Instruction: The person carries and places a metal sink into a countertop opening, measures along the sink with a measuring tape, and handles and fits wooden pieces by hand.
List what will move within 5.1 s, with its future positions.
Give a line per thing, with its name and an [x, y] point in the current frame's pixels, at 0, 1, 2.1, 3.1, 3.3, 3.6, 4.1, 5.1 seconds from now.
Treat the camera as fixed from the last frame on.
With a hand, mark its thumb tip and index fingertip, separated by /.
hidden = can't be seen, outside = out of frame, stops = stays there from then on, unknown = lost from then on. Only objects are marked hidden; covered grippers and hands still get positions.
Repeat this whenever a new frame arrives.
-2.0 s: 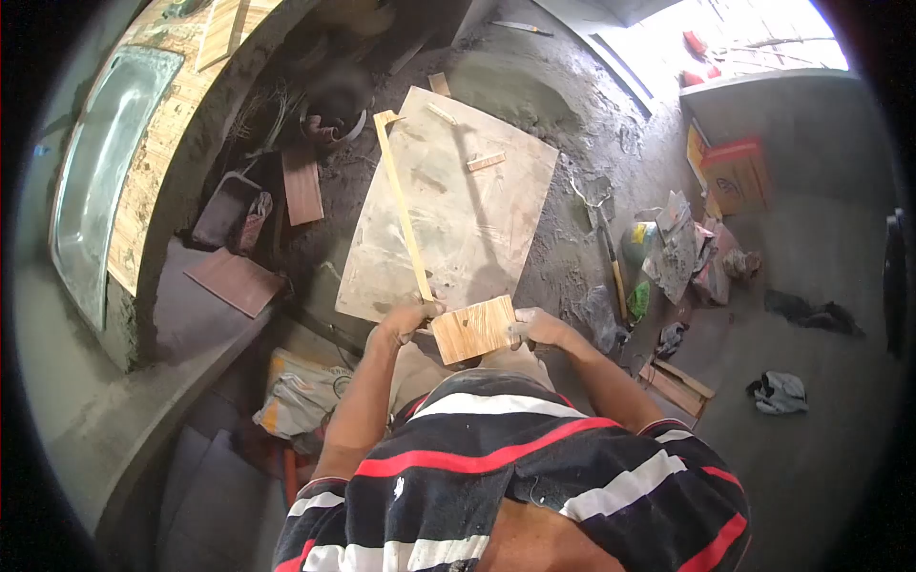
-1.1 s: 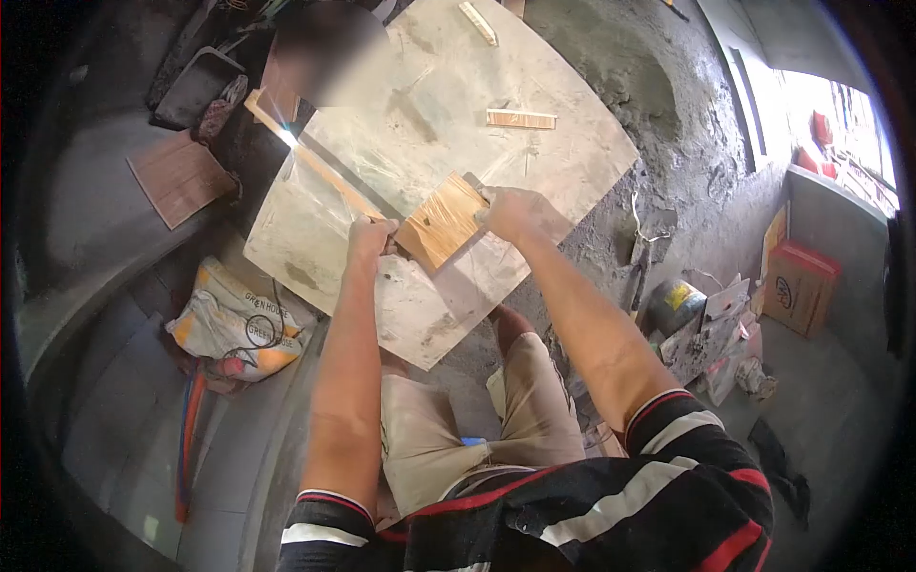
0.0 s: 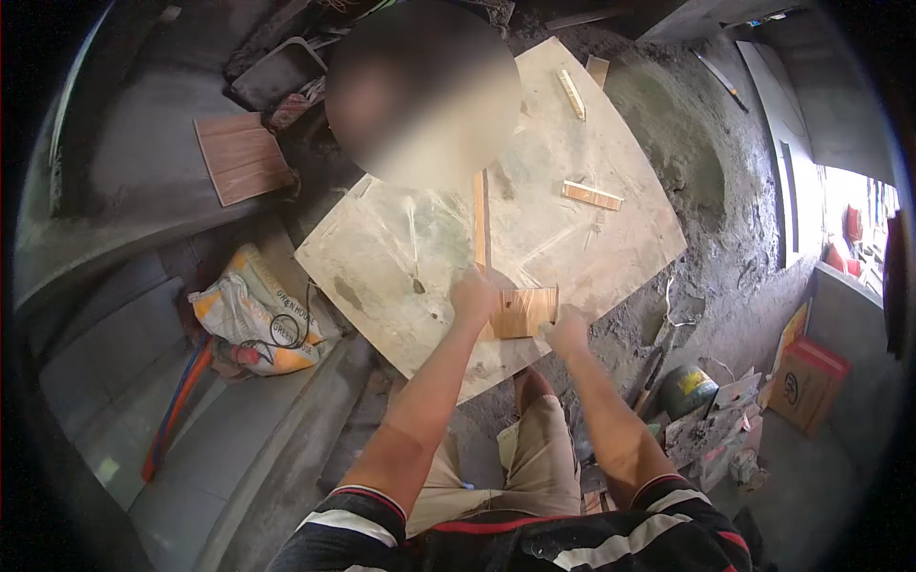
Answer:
left hand: [484, 279]/[476, 277] [328, 396]/[319, 383] [191, 338]/[190, 327] unknown
right hand: [546, 325]/[559, 314] [561, 453]/[577, 450] [553, 444]/[569, 430] [500, 528]/[508, 523] [489, 536]/[496, 528] [499, 529]/[507, 515] [712, 358]/[721, 320] outside

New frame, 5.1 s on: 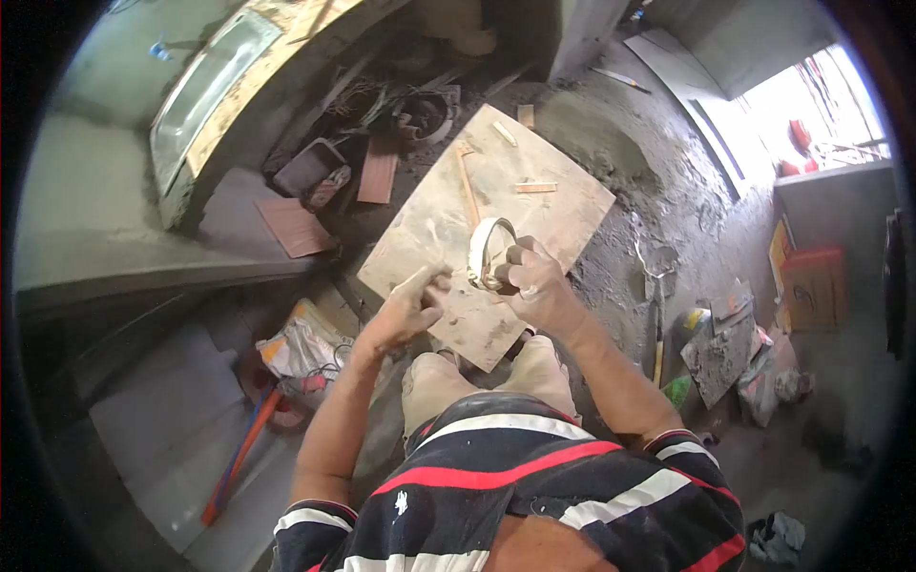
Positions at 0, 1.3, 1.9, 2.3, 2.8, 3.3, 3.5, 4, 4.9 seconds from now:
roll of masking tape: [492, 253] [455, 302] [444, 319] [452, 335] [451, 347] [459, 312] [432, 323] [428, 335] [434, 344]
left hand: [446, 309]/[447, 277] [388, 328]/[379, 285] [433, 317]/[442, 277] [423, 336]/[430, 309] [444, 346]/[443, 338] [387, 319]/[389, 312] [405, 339]/[373, 285] [412, 350]/[419, 320] [397, 321]/[429, 312]
right hand: [506, 290]/[494, 280] [486, 244]/[460, 260] [468, 347]/[455, 298] [466, 349]/[455, 335] [468, 358]/[459, 345] [478, 331]/[469, 315] [460, 334]/[446, 323] [457, 325]/[445, 317] [460, 363]/[438, 335]

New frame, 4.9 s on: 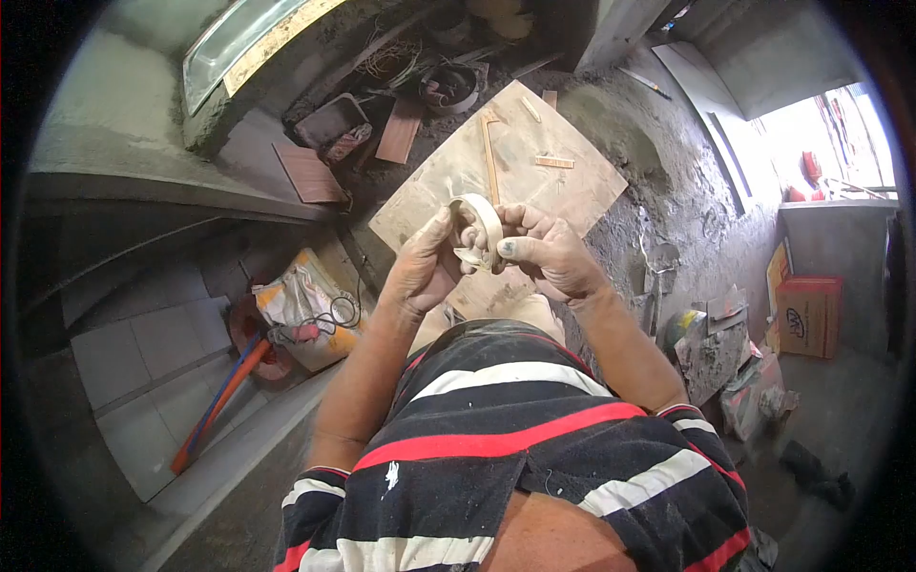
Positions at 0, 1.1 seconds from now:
left hand: [442, 208]/[471, 207] [478, 246]/[484, 224]
right hand: [506, 242]/[483, 221] [504, 200]/[495, 207]

